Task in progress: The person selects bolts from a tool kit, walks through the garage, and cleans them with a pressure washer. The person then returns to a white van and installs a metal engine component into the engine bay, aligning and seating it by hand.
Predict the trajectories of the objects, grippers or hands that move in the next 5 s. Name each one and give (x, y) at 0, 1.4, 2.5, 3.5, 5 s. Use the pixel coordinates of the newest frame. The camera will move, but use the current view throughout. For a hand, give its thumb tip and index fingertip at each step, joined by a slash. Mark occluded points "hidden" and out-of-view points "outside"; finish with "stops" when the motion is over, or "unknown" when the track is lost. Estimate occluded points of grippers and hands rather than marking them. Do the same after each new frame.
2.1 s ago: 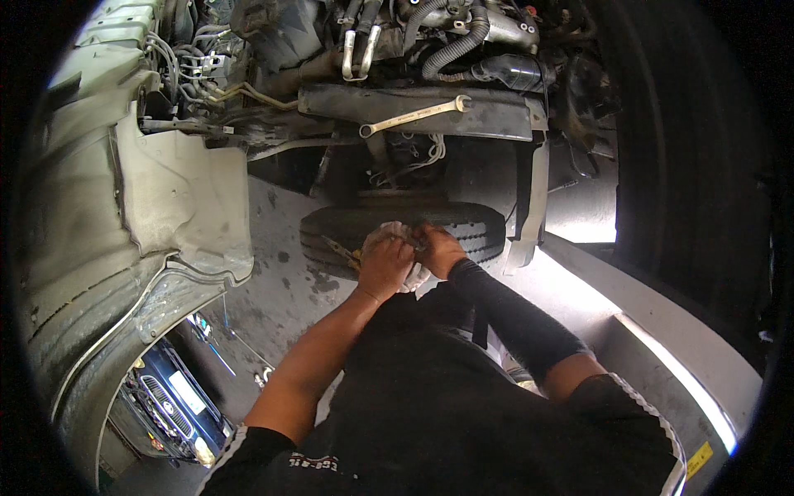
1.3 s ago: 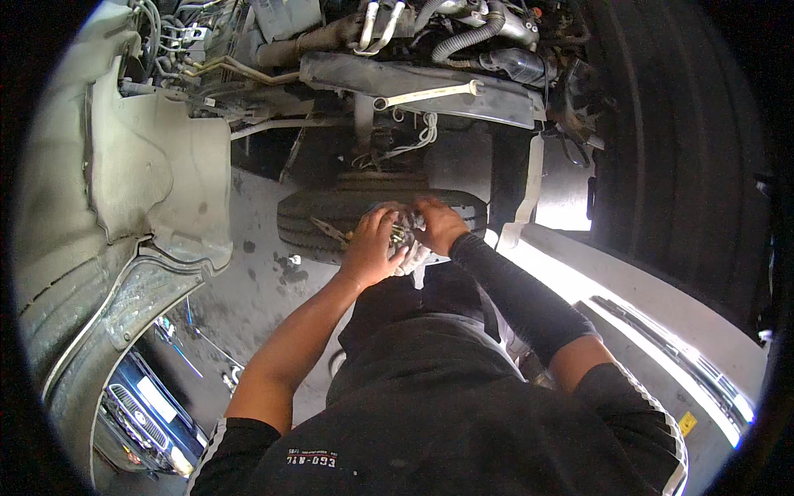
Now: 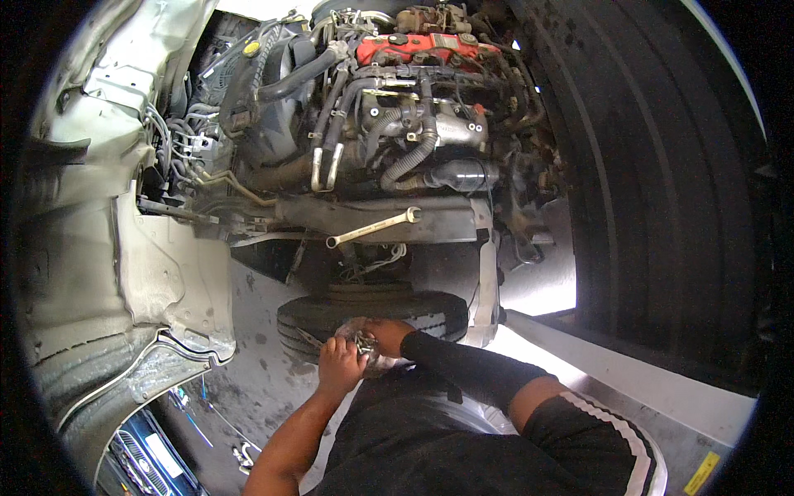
small metal bolts: (366, 335) (380, 289) (412, 275) (425, 275) hidden
left hand: (367, 358)/(350, 350) (358, 294)/(334, 279) (302, 264)/(314, 293) (337, 311)/(324, 307) (376, 110)/(363, 129)
right hand: (376, 343)/(370, 335) (380, 291)/(379, 292) (407, 287)/(411, 285) (415, 286)/(424, 283) (474, 133)/(476, 154)

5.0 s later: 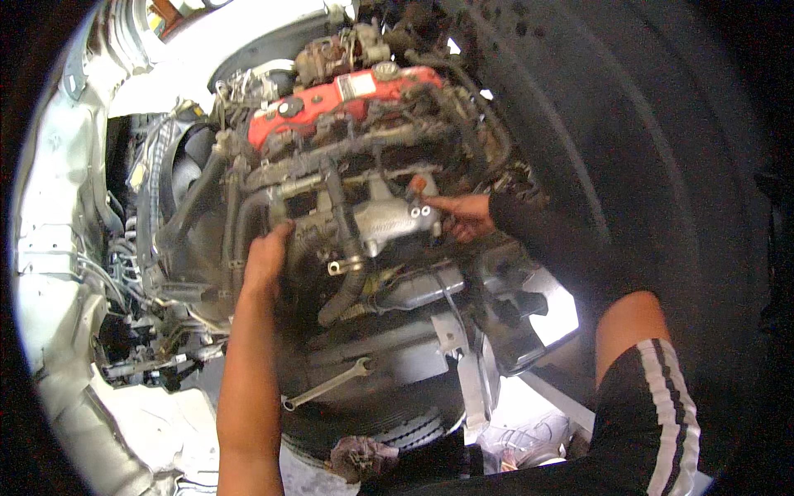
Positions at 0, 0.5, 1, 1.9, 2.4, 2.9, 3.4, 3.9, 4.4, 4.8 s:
silver metal intake manifold: (366, 223) (361, 218) (368, 209) (374, 211) (388, 202) (378, 209) stops
left hand: (289, 221)/(287, 239) (272, 219)/(285, 224) (279, 216)/(290, 218) (286, 214)/(273, 227) (297, 211)/(280, 229) (298, 215)/(273, 233) (296, 218)/(278, 232) (294, 216)/(276, 232) stops
right hand: (424, 201)/(432, 224) (432, 192)/(432, 216) (444, 182)/(442, 202) (453, 185)/(456, 213) (465, 174)/(462, 202) (462, 178)/(462, 206) (458, 185)/(465, 210) (455, 191)/(461, 213) (456, 192)/(462, 215) (452, 202)/(457, 213)

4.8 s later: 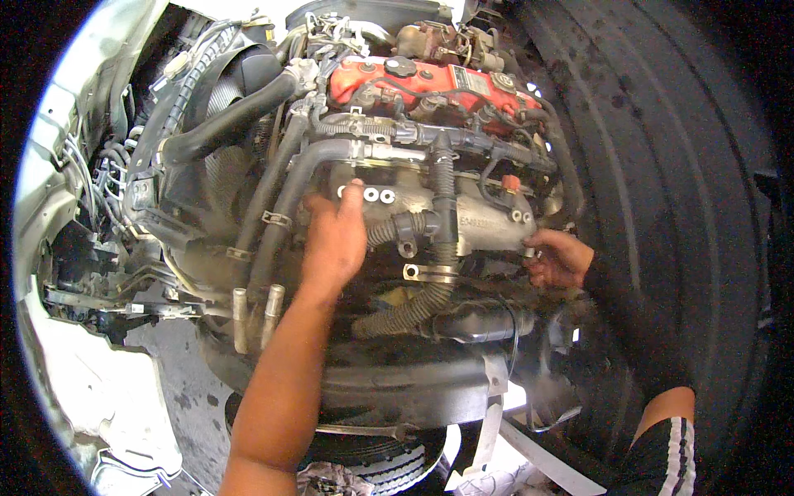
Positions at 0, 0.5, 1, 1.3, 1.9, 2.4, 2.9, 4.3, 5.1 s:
silver metal intake manifold: (442, 217) (435, 212) (435, 209) (436, 207) (439, 199) (445, 199) (453, 190) (455, 195) (439, 208)
left hand: (354, 181)/(314, 198) (347, 178)/(311, 192) (347, 177)/(306, 190) (351, 176)/(309, 190) (354, 175)/(310, 187) (363, 184)/(322, 186) (367, 182)/(334, 188) (372, 192)/(338, 186) unknown
right hand: (525, 235)/(524, 248) (515, 240)/(524, 256) (513, 235)/(513, 253) (514, 233)/(520, 253) (519, 225)/(523, 245) (524, 221)/(529, 237) (530, 216)/(533, 235) (529, 221)/(528, 227) (519, 230)/(514, 229)

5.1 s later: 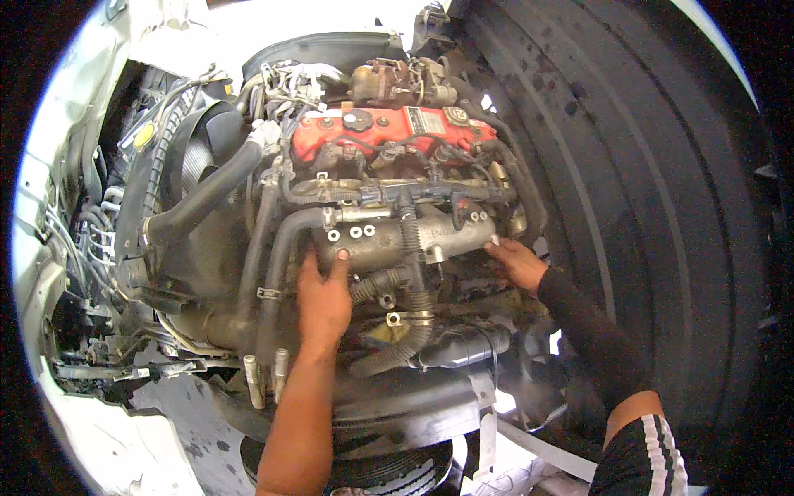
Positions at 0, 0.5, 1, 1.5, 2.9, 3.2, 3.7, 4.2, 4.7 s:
right hand: (487, 249)/(483, 248) (480, 252)/(476, 249) (474, 251)/(478, 253) (476, 249)/(477, 254) (478, 251)/(490, 254) (469, 215)/(479, 176) (426, 183)/(412, 160) (426, 183)/(414, 156) (434, 185)/(414, 147)

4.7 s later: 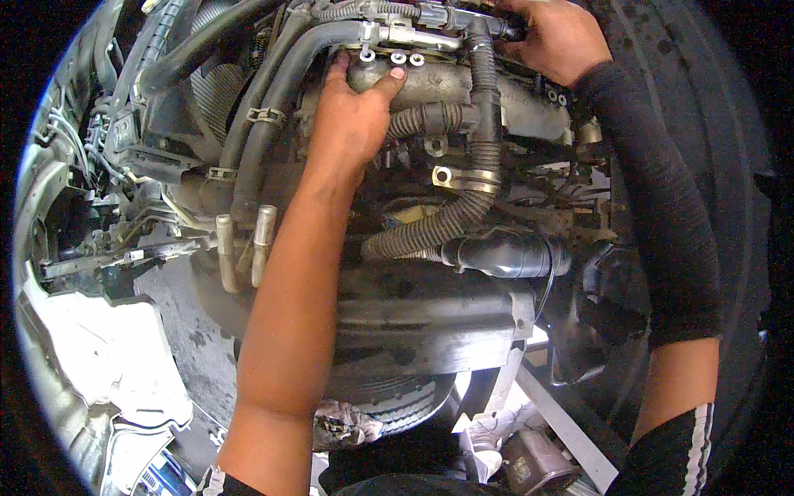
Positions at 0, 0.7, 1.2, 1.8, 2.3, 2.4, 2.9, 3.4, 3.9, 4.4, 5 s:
silver metal intake manifold: (471, 99) (476, 94) (482, 89) (470, 89) (468, 89) (468, 91) (465, 91) (460, 90) (463, 104) (464, 107) (459, 119)
left hand: (400, 75)/(346, 61) (401, 78)/(364, 82) (403, 66)/(342, 74) (386, 61)/(343, 80) (383, 67)/(335, 76) (382, 66)/(331, 78) (374, 67)/(336, 79) (396, 83)/(330, 77) (414, 100)/(333, 97) (405, 106)/(323, 109) (371, 116)/(303, 116)
right hand: (513, 47)/outside (546, 142)/(570, 140) (554, 136)/(553, 122) (534, 128)/(573, 133) (530, 131)/(569, 133) (530, 130)/(570, 133) (527, 127)/(566, 134) (520, 130)/(554, 133) (532, 145)/(572, 148) (543, 151)/(571, 153) (553, 168)/(571, 162)

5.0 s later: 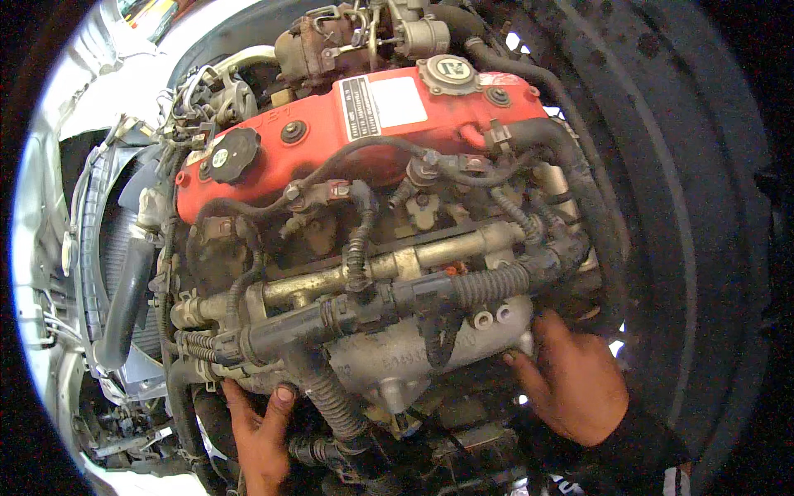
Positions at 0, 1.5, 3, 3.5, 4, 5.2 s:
silver metal intake manifold: (378, 353) (384, 342) (375, 336) (364, 316) (367, 319) (379, 328)
black corrugated wiring harness: (295, 332) (295, 332) (295, 332) (324, 234) (326, 259) (382, 195)
left hand: (281, 386)/(236, 361) (246, 361)/(221, 338) (254, 354)/(225, 325) (260, 348)/(230, 317) (261, 346)/(240, 314) (277, 330)/(242, 300)
right hand: (517, 361)/(544, 342) (517, 344)/(543, 340) (508, 339)/(533, 336) (442, 319)/(484, 279) (492, 290)/(512, 268) (529, 250)/(557, 239)

